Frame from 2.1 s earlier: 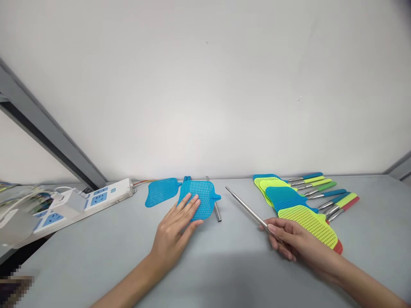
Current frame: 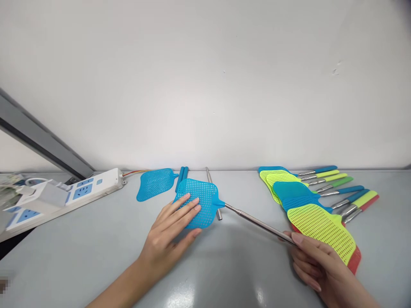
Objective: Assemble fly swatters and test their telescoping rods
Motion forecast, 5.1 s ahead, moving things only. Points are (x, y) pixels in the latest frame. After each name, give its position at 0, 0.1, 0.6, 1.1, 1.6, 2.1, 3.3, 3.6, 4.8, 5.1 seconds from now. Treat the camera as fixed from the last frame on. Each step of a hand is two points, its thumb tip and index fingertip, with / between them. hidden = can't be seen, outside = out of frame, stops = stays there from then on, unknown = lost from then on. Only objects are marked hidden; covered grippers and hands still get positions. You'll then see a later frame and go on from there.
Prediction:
blue fly swatter head: (197, 204) (197, 204) (192, 209) (186, 206) (189, 210) (190, 214) (191, 221) (195, 219) (193, 260) (195, 269)
telescoping metal rod: (260, 223) (260, 223) (257, 236) (257, 235) (257, 235) (260, 237) (260, 242) (261, 238) (267, 264) (270, 267)
left hand: (195, 229)/(202, 210) (193, 229)/(202, 211) (179, 228)/(195, 222) (171, 212)/(170, 194) (180, 202)/(180, 186) (182, 215)/(193, 205) (188, 229)/(197, 207) (190, 226)/(199, 209) (203, 237)/(212, 238) (206, 244)/(211, 247)
right hand: (294, 233)/(293, 250) (293, 233)/(291, 249) (292, 241)/(283, 252) (289, 239)/(282, 253) (290, 240)/(282, 250) (285, 245)/(272, 242) (285, 241)/(285, 268) (284, 237)/(286, 263) (289, 268)/(285, 275) (288, 260)/(294, 285)

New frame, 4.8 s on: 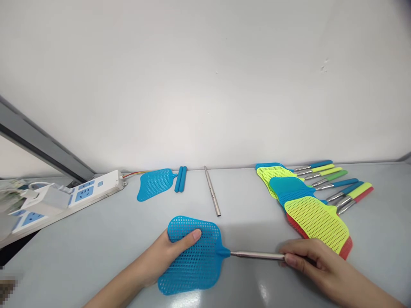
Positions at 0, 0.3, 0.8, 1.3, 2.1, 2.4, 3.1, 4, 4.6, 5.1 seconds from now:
blue fly swatter head: (192, 254) (195, 262) (197, 262) (194, 257) (193, 245) (193, 244) (193, 244) (190, 234) (169, 232) (113, 262)
telescoping metal rod: (263, 256) (267, 259) (269, 260) (266, 257) (264, 253) (264, 250) (263, 248) (261, 246) (246, 251) (215, 251)
left hand: (202, 232)/(210, 234) (204, 239)/(209, 242) (208, 240)/(210, 246) (196, 227)/(209, 235) (192, 216)/(203, 225) (192, 214)/(203, 224) (192, 215)/(201, 225) (196, 228)/(209, 225) (200, 241)/(215, 248) (187, 229)/(197, 255)
right hand: (284, 259)/(281, 266) (284, 252)/(290, 275) (284, 251)/(293, 277) (283, 250)/(290, 277) (282, 251)/(284, 275) (281, 252)/(287, 275) (280, 258)/(277, 268) (276, 251)/(282, 271) (261, 259)/(252, 260) (225, 219)/(214, 225)

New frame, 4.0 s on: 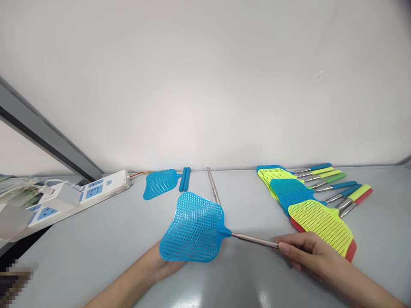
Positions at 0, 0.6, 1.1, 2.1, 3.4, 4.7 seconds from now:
blue fly swatter head: (195, 228) (175, 226) (125, 251) (115, 247) (117, 251) (127, 260)
telescoping metal rod: (262, 242) (248, 247) (218, 245) (210, 245) (211, 235) (216, 224)
blue handle grip: (187, 179) (187, 179) (187, 179) (187, 179) (245, 191) (264, 211)
left hand: (201, 223)/(213, 221) (204, 235)/(218, 242) (192, 224)/(201, 248) (181, 222)/(193, 247) (182, 220)/(203, 232) (193, 217)/(211, 221)
right hand: (276, 247)/(282, 267) (262, 254)/(254, 257) (228, 215)/(217, 222) (183, 183)/(181, 180) (260, 190)/(252, 183) (283, 213)/(271, 208)

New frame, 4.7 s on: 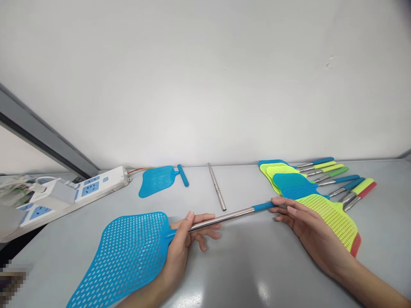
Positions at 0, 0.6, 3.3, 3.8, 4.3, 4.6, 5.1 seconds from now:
blue fly swatter head: (127, 259) (131, 259) hidden (146, 257) (152, 252) (152, 249) (159, 237)
telescoping metal rod: (220, 220) (221, 222) (229, 272) (231, 266) (232, 257) (233, 254) (231, 250)
blue handle grip: (268, 205) (261, 210) (267, 274) (268, 270) (270, 263) stops
right hand: (289, 207)/(276, 202) (284, 219)/(272, 215) (266, 286)/(246, 266) (264, 274)/(243, 270) (266, 269)/(245, 261) (268, 269)/(247, 258) (268, 267)/(255, 275)

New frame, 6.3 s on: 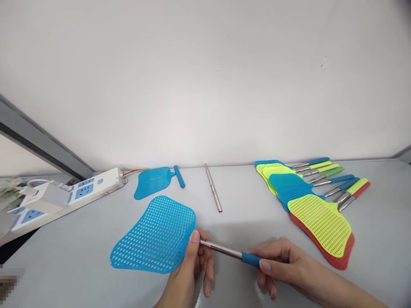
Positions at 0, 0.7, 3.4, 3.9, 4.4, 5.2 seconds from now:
blue fly swatter head: (157, 236) (152, 237) hidden hidden (143, 289) (164, 282)
telescoping metal rod: (226, 251) (224, 253) outside (245, 303) (241, 294) (245, 297)
blue handle grip: (261, 263) (259, 266) outside (273, 303) (270, 293) (270, 300)
left hand: (198, 231)/(210, 246) (188, 231)/(199, 241) unknown
right hand: (259, 265)/(248, 278) (258, 269)/(247, 283) outside unknown

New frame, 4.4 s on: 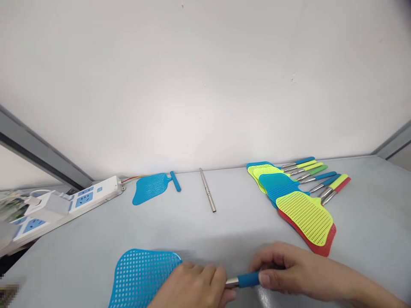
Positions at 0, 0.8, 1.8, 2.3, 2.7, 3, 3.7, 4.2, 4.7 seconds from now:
blue fly swatter head: (143, 282) (162, 278) (159, 278) (157, 277) (169, 273) (166, 278) (165, 281) (184, 243) (195, 232)
telescoping metal rod: (231, 282) (237, 287) (241, 301) (237, 280) (236, 272) (237, 277) (239, 284) (240, 250) (247, 231)
blue handle grip: (256, 278) (258, 287) (267, 302) (260, 277) (262, 268) (261, 274) (265, 281) (270, 249) (275, 234)
right hand: (260, 284)/(254, 286) (254, 286)/(267, 307) (254, 292)/outside (262, 283)/(261, 291) (260, 264)/(268, 283) (258, 269)/(270, 290) (258, 267)/(270, 293) (264, 238)/(274, 269) (271, 231)/(278, 252)

